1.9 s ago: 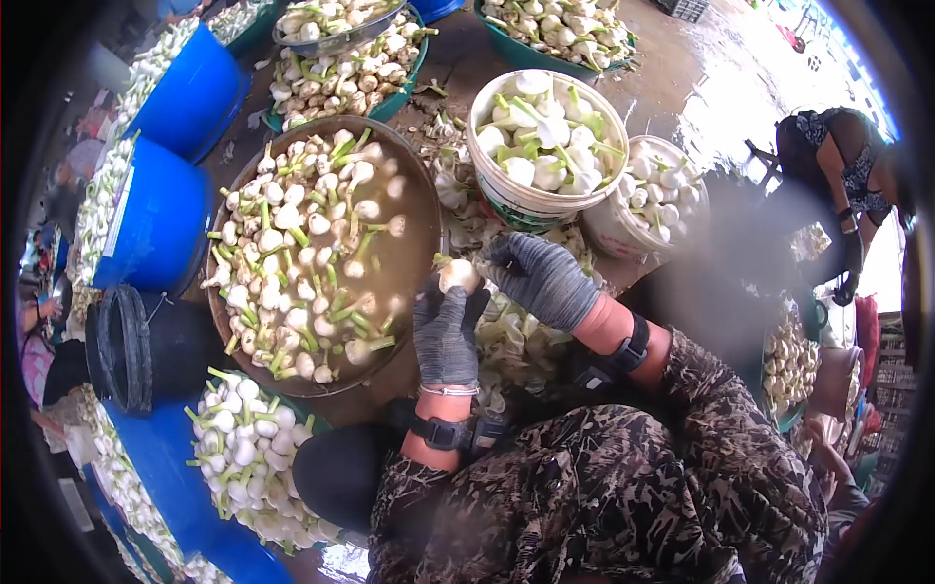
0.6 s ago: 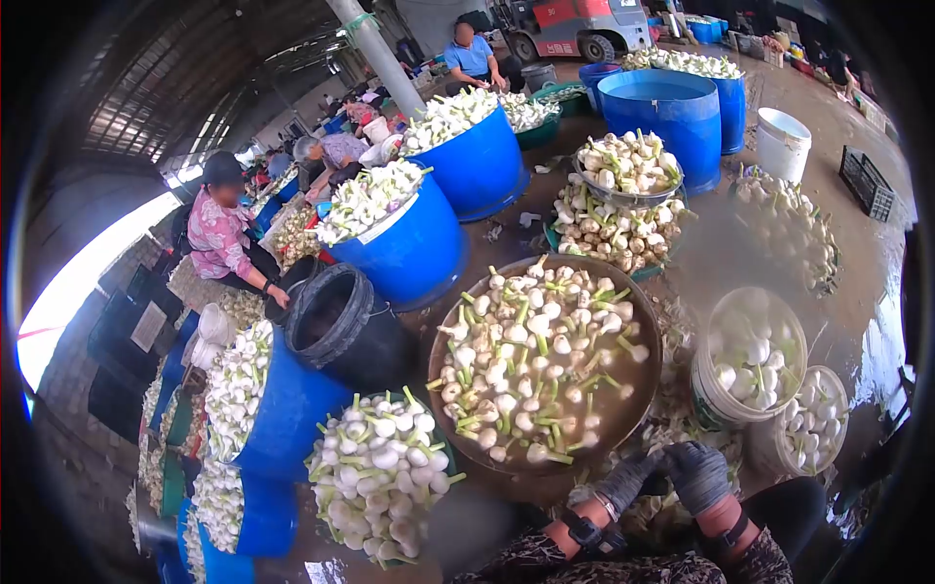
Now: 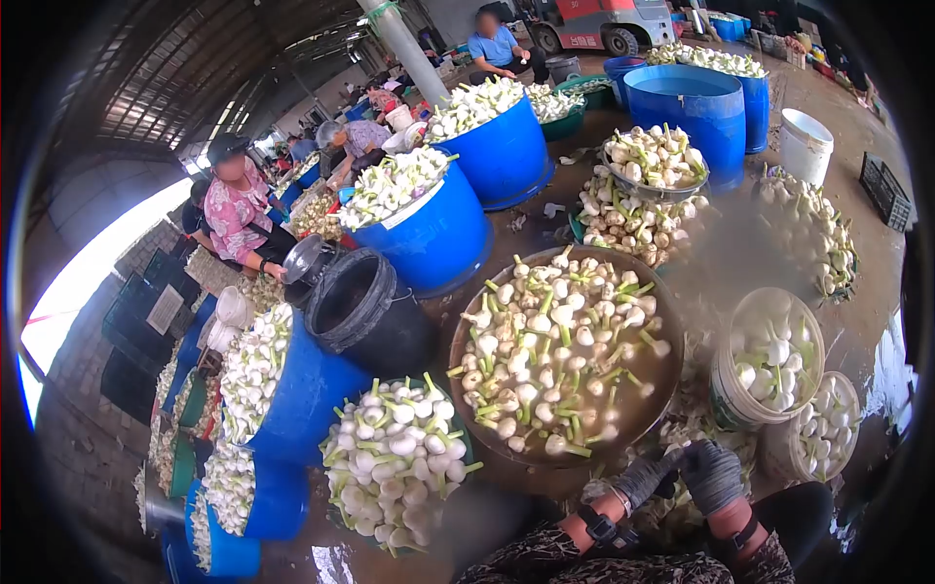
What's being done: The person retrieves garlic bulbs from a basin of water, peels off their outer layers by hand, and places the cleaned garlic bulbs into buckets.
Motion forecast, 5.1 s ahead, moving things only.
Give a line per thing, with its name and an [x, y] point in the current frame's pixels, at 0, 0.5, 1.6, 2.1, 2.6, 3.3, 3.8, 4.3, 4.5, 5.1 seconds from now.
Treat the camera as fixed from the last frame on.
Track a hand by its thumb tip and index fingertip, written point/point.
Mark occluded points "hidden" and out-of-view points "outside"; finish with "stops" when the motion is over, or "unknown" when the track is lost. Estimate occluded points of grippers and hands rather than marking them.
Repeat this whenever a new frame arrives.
garlic bulb with green stem: hidden [679, 455] [678, 439] [699, 454] hidden hidden hidden hidden hidden hidden
garlic bulb with green stem: hidden hidden hidden hidden hidden [618, 403] [626, 430] [626, 439] [634, 439] [658, 460]
left hand: [680, 448]/[679, 462] [685, 460]/[683, 453] [686, 455]/[688, 433] [695, 460]/[692, 425] [663, 442]/[665, 422] [600, 419]/[597, 406] [628, 438]/[622, 416] [627, 445]/[626, 424] [628, 446]/[636, 421] [665, 469]/[666, 430]
right hand: [687, 459]/[690, 453] [689, 455]/[695, 453] [704, 428]/[698, 430] [709, 427]/[685, 428] [729, 377]/[732, 370] [620, 403]/[622, 396] [651, 427]/[654, 416] [645, 431]/[647, 427] [698, 406]/[701, 403] [672, 456]/[674, 454]

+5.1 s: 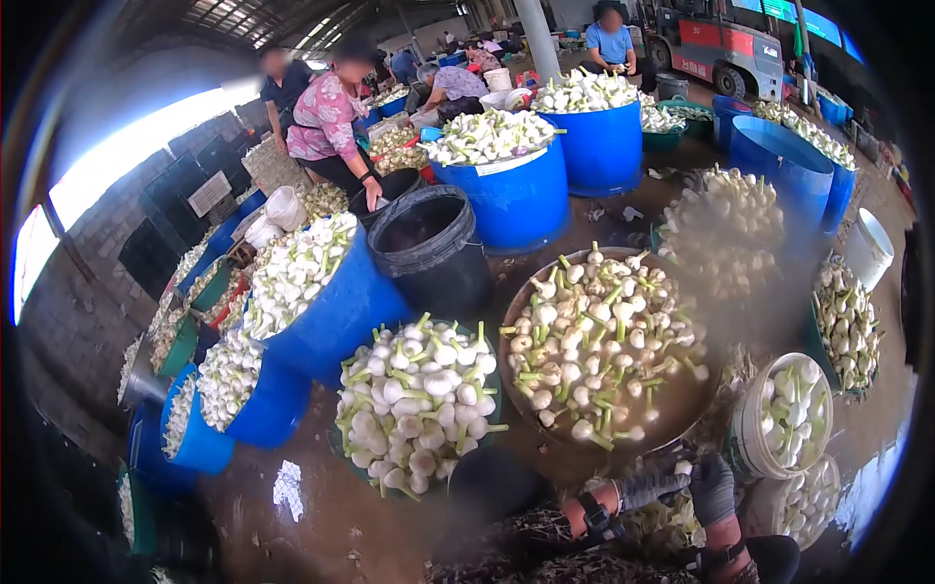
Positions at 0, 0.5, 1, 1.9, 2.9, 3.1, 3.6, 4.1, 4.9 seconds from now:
garlic bulb with green stem: [682, 469] [693, 469] [696, 465] [726, 456] hidden hidden hidden hidden hidden
garlic bulb with green stem: hidden hidden hidden hidden hidden hidden [694, 432] [710, 453] [704, 455]
left hand: [688, 478]/[697, 443] [692, 481]/[699, 465] [695, 475]/[709, 452] [725, 457]/[727, 434] [685, 441]/[690, 426] [667, 431]/[670, 418] [682, 439]/[690, 430] [706, 454]/[706, 442] [697, 447]/[706, 440]
right hand: [694, 469]/[697, 468] [702, 467]/[704, 466] [709, 465]/[706, 462] [738, 463]/[734, 461] [687, 423]/[688, 412] [628, 423]/[633, 412] [695, 437]/[695, 419] [728, 459]/[732, 462] [740, 453]/[742, 454]

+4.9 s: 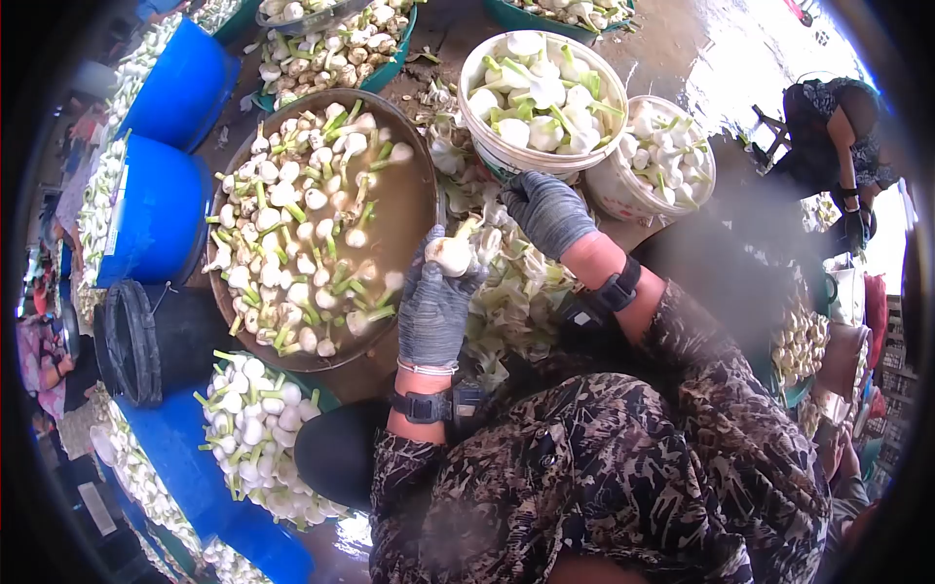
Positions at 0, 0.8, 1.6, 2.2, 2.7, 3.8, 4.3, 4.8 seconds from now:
garlic bulb with green stem: [451, 254] [474, 271] [470, 264] [556, 228] hidden hidden hidden hidden
garlic bulb with green stem: hidden hidden hidden hidden hidden [429, 245] [447, 255] [442, 261]
left hand: [428, 262]/[439, 234] [480, 278]/[481, 254] [462, 262]/[460, 240] [495, 253]/[466, 213] [444, 264]/[440, 243] [426, 258]/[424, 235] [457, 261]/[441, 238] [433, 269]/[433, 234]
right hand: [507, 195]/[513, 192] [483, 256]/[487, 252] [486, 246]/[494, 246] [550, 227]/[526, 206] [470, 158]/[473, 158] [450, 258]/[447, 219] [475, 240]/[480, 236] [518, 194]/[518, 184]

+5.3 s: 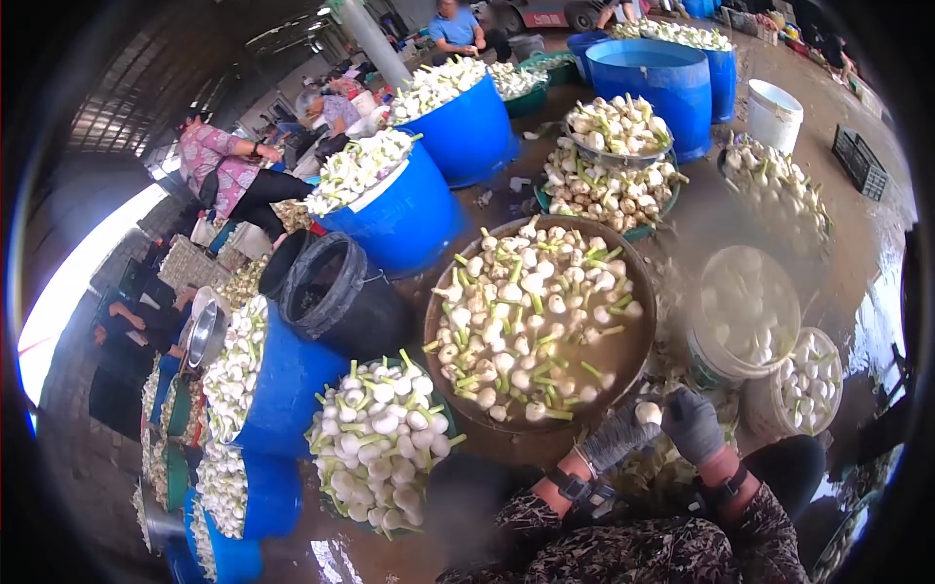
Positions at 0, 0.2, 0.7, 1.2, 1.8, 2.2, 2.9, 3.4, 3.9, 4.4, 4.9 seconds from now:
garlic bulb with green stem: [649, 413] [647, 416] [652, 420] [652, 424] [652, 428] [653, 411] [687, 417] hidden hidden hidden hidden
garlic bulb with green stem: hidden hidden hidden hidden hidden hidden hidden hidden hidden [640, 380] [656, 395]
left hand: [656, 424]/[655, 397] [652, 429]/[661, 400] [648, 427]/[660, 411] [647, 434]/[651, 417] [658, 442]/[662, 409] [655, 422]/[656, 407] [685, 427]/[695, 392] [642, 402]/[643, 383] [605, 388]/[600, 370] [624, 382]/[644, 380] [658, 408]/[648, 390]
right hand: [662, 414]/[668, 407] [667, 406]/[664, 400] [671, 412]/[671, 407] [670, 421]/[665, 411] [663, 413]/[662, 413] [665, 417]/[675, 412] [697, 387]/[679, 394] [685, 314]/[687, 303] [602, 358]/[607, 351] [658, 391]/[654, 371] [682, 395]/[686, 394]

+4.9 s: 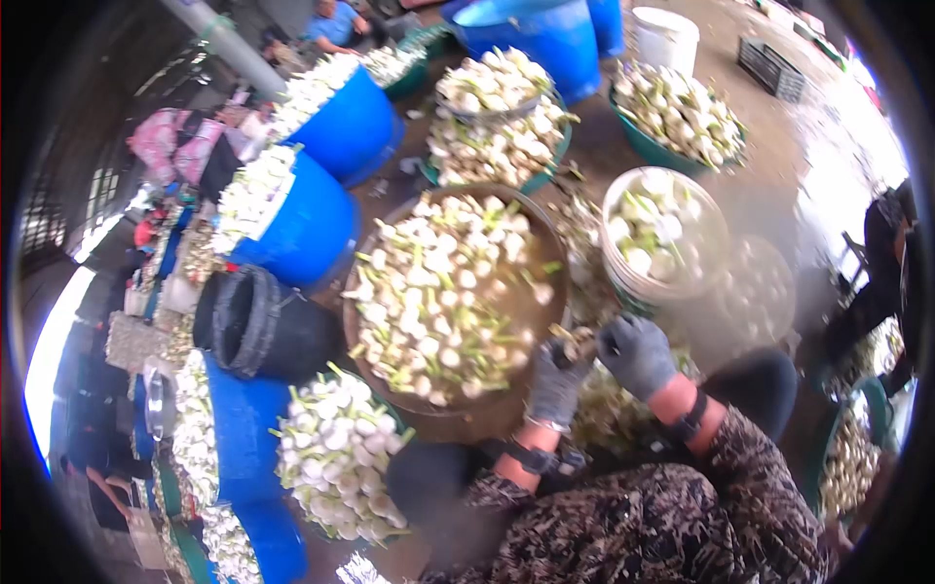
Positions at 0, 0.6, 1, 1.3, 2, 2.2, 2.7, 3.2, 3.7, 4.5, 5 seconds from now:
garlic bulb with green stem: [579, 345] [565, 344] [579, 346] [571, 340] [585, 364] [581, 365] [580, 370] [576, 354] [590, 339] hidden hidden
left hand: [586, 357]/[570, 341] [574, 352]/[561, 335] [580, 357]/[565, 339] [557, 344]/[560, 327] [599, 374]/[594, 340] [591, 371]/[586, 349] [589, 369]/[588, 348] [580, 354]/[576, 330] [587, 343]/[582, 325] [526, 348]/[528, 338] [529, 333]/[562, 327]
right hand: [605, 339]/[610, 337] [599, 335]/[601, 322] [605, 329]/[610, 328] [619, 318]/[620, 303] [595, 351]/[598, 352] [594, 356]/[605, 350] [588, 359]/[598, 355] [610, 349]/[617, 346] [602, 327]/[582, 333] [521, 322]/[531, 315] [580, 334]/[570, 322]

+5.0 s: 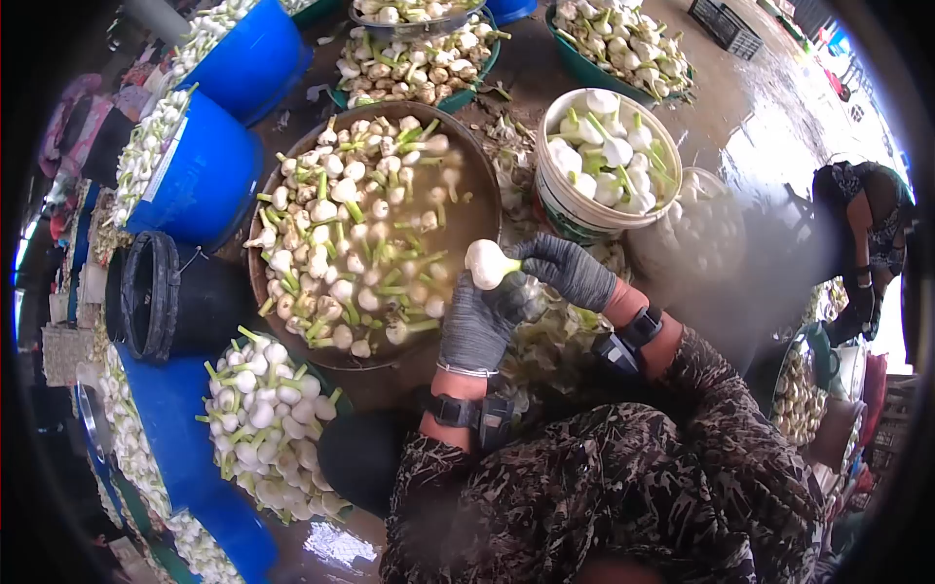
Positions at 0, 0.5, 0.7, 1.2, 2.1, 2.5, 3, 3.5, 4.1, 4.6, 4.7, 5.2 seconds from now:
garlic bulb with green stem: [488, 263] [529, 274] [522, 275] [503, 277] [536, 293] [522, 289] [503, 296] [584, 220] hidden hidden hidden hidden
left hand: [463, 268]/[503, 260] [531, 279]/[524, 266] [522, 284]/[519, 267] [508, 283]/[496, 262] [552, 318]/[541, 282] [536, 311]/[532, 277] [468, 274]/[503, 268] [515, 281]/[502, 257] [480, 285]/[479, 268] [464, 282]/[458, 268] [485, 280]/[483, 268] [488, 291]/[493, 278]
right hand: [525, 267]/[512, 253] [557, 267]/[564, 262] [550, 268]/[558, 263] [564, 268]/[567, 244] [558, 285]/[563, 276] [538, 298]/[537, 288] [564, 320]/[567, 311] [586, 197]/[573, 193] [455, 201]/[454, 182] [481, 221]/[480, 216] [480, 219]/[486, 217] [453, 208]/[454, 189]

